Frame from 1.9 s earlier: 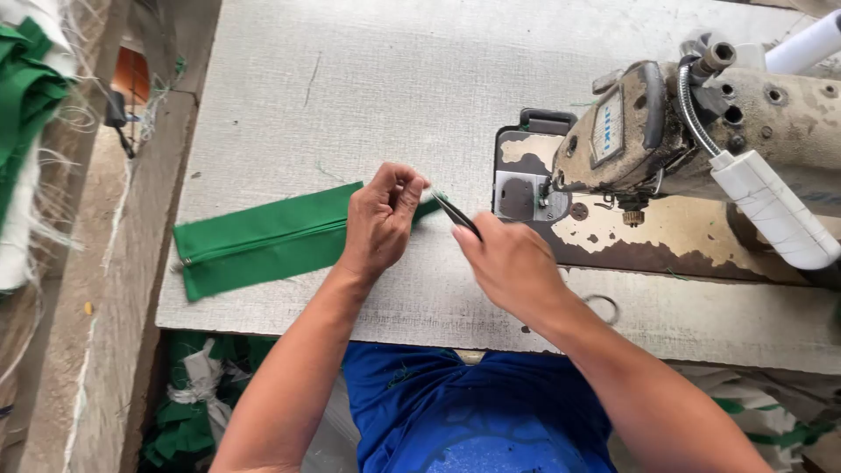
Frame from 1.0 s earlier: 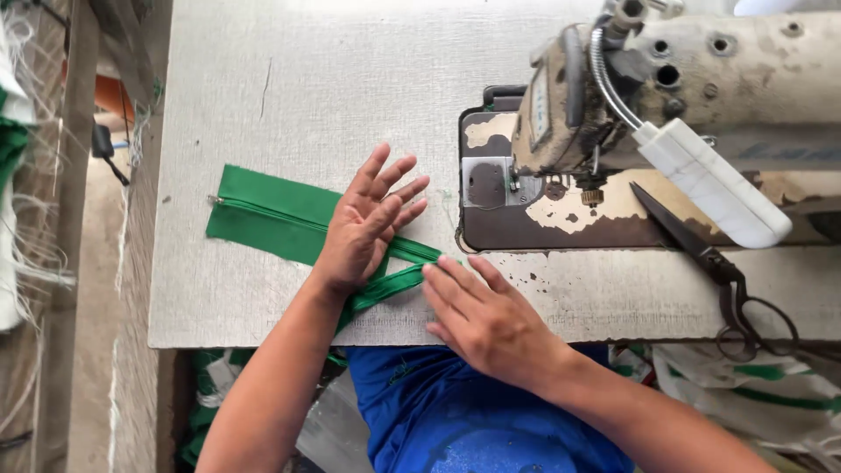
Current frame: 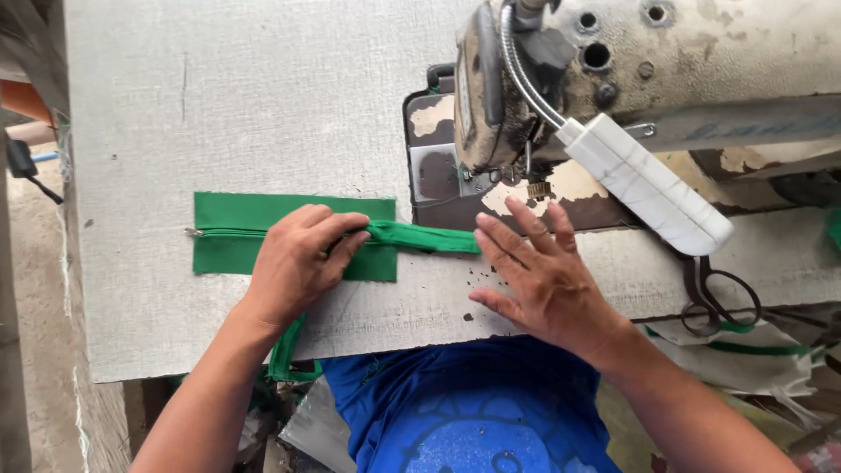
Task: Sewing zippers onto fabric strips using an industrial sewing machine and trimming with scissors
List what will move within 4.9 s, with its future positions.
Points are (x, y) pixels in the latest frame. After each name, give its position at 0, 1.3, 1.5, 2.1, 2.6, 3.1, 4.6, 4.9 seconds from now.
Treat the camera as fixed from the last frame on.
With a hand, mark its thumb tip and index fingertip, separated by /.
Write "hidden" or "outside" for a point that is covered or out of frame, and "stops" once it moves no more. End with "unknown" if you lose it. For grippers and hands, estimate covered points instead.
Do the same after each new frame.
green fabric panel with zipper: (282, 226) (276, 208) (273, 207) (274, 205) (276, 202) (273, 201) (279, 202) (298, 197)
large black scissors: (696, 269) (696, 269) (696, 269) (671, 238) (638, 308) (448, 292) (453, 275) (490, 299)
long narrow green fabric strip: (368, 234) (362, 189) (363, 185) (357, 193) (349, 191) (344, 188) (351, 195) (365, 230)
left hand: (365, 235)/(365, 224) (361, 192)/(360, 184) (359, 186)/(357, 178) (357, 198)/(354, 187) (335, 192)/(350, 184) (328, 190)/(345, 178) (335, 191)/(348, 185) (335, 236)/(363, 224)
right hand: (467, 297)/(477, 236) (456, 237)/(473, 183) (455, 233)/(471, 182) (707, 300)/(710, 260) (660, 404)/(633, 341) (463, 366)/(463, 320) (442, 338)/(459, 308) (491, 378)/(495, 333)

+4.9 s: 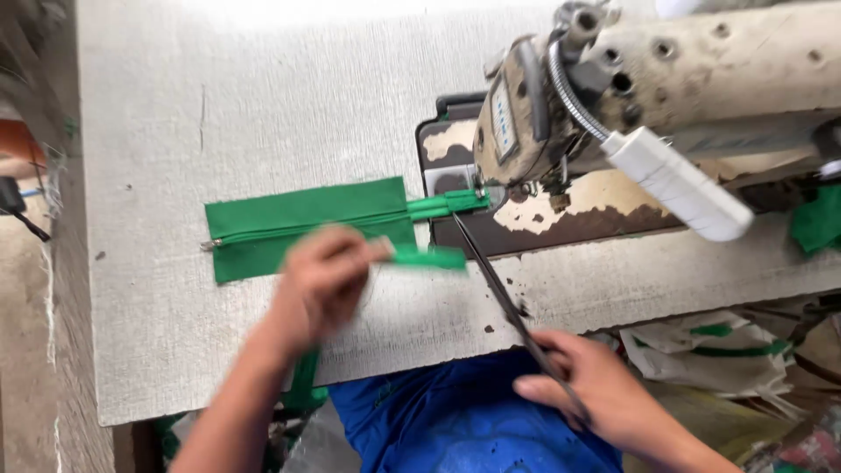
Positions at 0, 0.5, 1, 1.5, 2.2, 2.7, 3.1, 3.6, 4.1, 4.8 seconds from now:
green fabric panel with zipper: (315, 226) (315, 226) (244, 281) (219, 318) (287, 281) (376, 161) (361, 176) (352, 171) (356, 177) (365, 184)
large black scissors: (513, 313) (700, 229) (690, 218) (684, 208) stops
long narrow green fabric strip: (388, 255) (421, 396) (457, 387) stops
left hand: (364, 261)/(392, 248) (625, 432)/(606, 431) (362, 282)/(363, 271) (340, 325)/(347, 306) (394, 325)/(395, 274) (373, 227)/(392, 218) (378, 284)/(380, 251) (433, 315)/(419, 266) (437, 318)/(432, 277) (439, 320)/(440, 315)
right hand: (517, 391)/(511, 349) (675, 271)/(709, 244) (685, 259)/(695, 231) (343, 212)/(329, 167) (504, 349)/(492, 342) (464, 325)/(459, 320) (456, 335)/(446, 327) (436, 303)/(438, 288) (442, 307)/(443, 307) (451, 316)/(445, 308)

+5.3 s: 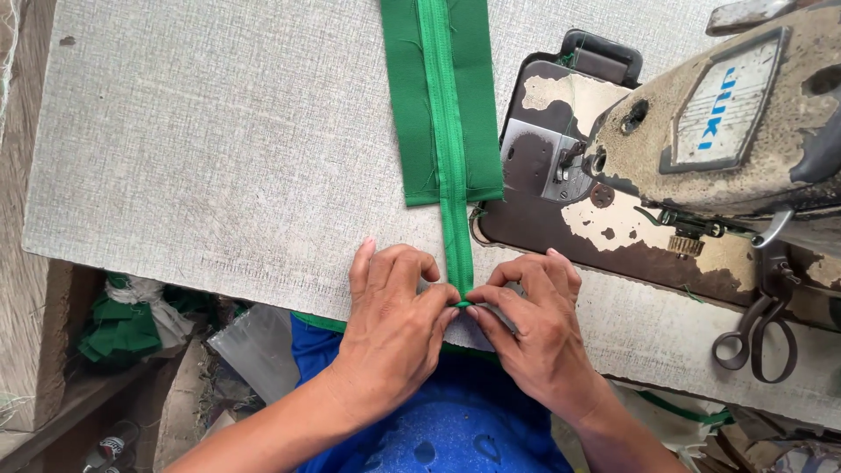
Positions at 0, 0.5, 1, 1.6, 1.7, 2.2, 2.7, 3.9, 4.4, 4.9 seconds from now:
green fabric panel with zipper: (443, 108) (444, 108) (444, 111) (448, 119) (447, 123) (448, 114) (451, 149) (477, 87) stops
left hand: (454, 309)/(452, 301) (448, 305)/(451, 296) (457, 297)/(452, 296) (461, 296)/(451, 299) (461, 300)/(452, 298) (461, 295)/(459, 295) (499, 305)/(483, 304) (543, 209)/(526, 223) (535, 196)/(529, 205) (541, 215)/(537, 217)
right hand: (471, 307)/(468, 296) (473, 304)/(475, 300) (477, 292)/(487, 300) (497, 313)/(498, 302) (462, 333)/(469, 312) (473, 309)/(478, 302) (505, 311)/(510, 293) (567, 256)/(558, 235) (547, 264)/(549, 233) (549, 267)/(549, 236)

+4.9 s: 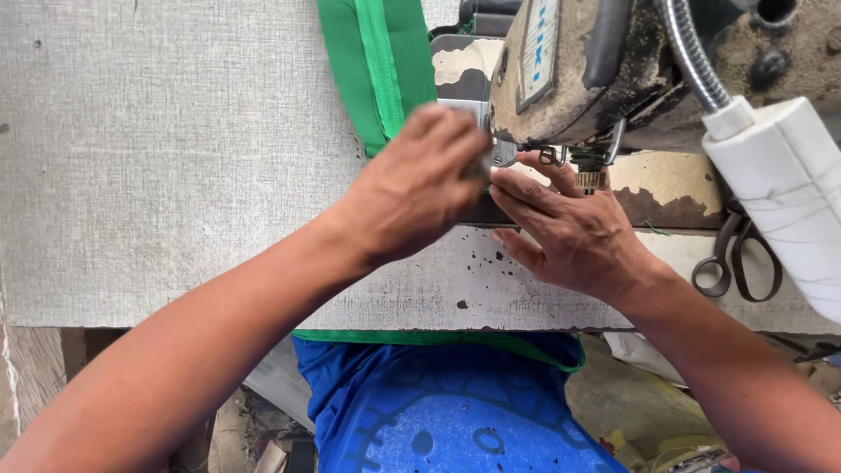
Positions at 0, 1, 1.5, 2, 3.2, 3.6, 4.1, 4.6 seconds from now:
green fabric panel with zipper: (380, 68) (342, 70) (346, 63) (346, 62) (357, 73) (374, 84) (376, 88) (386, 104)
left hand: (472, 177)/(471, 180) (472, 216)/(475, 186) (482, 206)/(480, 181) (473, 200)/(473, 176) (471, 192)/(484, 152) (464, 177)/(476, 152) (465, 176)/(479, 149) (469, 171)/(478, 147)
right hand: (505, 228)/(497, 197) (490, 250)/(496, 176) (492, 248)/(504, 171) (485, 247)/(499, 171) (476, 238)/(501, 157) (503, 196)/(498, 157) stops

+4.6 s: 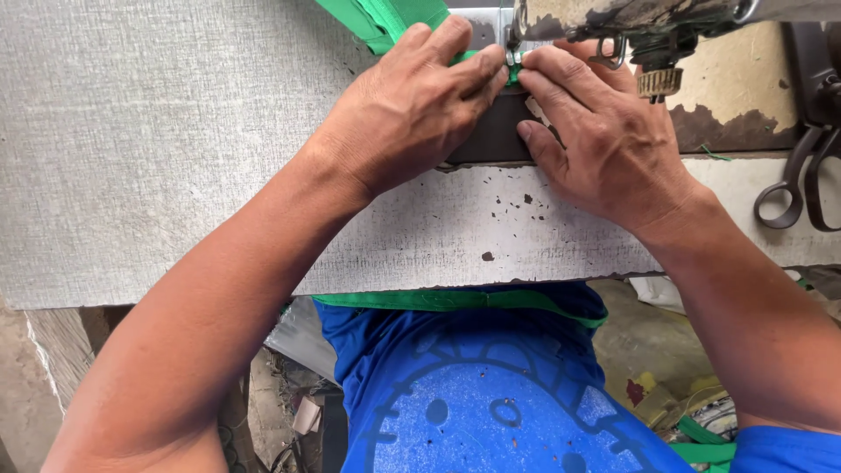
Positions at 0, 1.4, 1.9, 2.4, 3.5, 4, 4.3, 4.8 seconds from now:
green fabric panel with zipper: (381, 18) outside outside outside (259, 34) (263, 48) (290, 58) (320, 60)
large black scissors: (815, 125) (815, 125) (815, 125) (815, 125) (560, 269) (493, 254) (437, 244) (480, 209)
left hand: (487, 96)/(497, 65) (486, 76)/(493, 65) (482, 63)/(506, 47) (472, 39)/(477, 13) (261, 168)/(262, 161) (276, 182)/(274, 186) (348, 194)/(354, 190) (374, 173)/(393, 172)

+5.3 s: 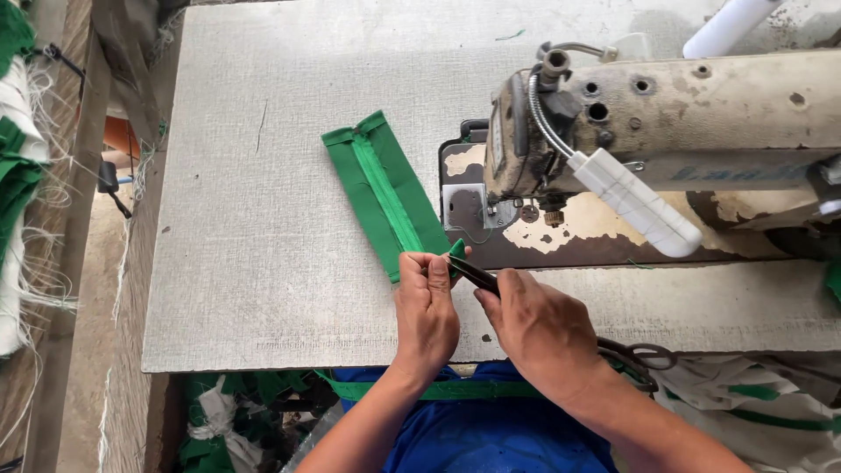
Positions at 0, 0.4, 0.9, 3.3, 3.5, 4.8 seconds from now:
green fabric panel with zipper: (386, 200) (394, 208) (395, 218) hidden hidden hidden
large black scissors: (545, 313) (651, 261) (656, 254) stops
left hand: (439, 258)/(444, 268) (255, 277)/(293, 291) (464, 358)/(473, 311) unknown
right hand: (479, 297)/(509, 298) (592, 237)/(595, 210) (504, 302)/(491, 266) outside outside outside

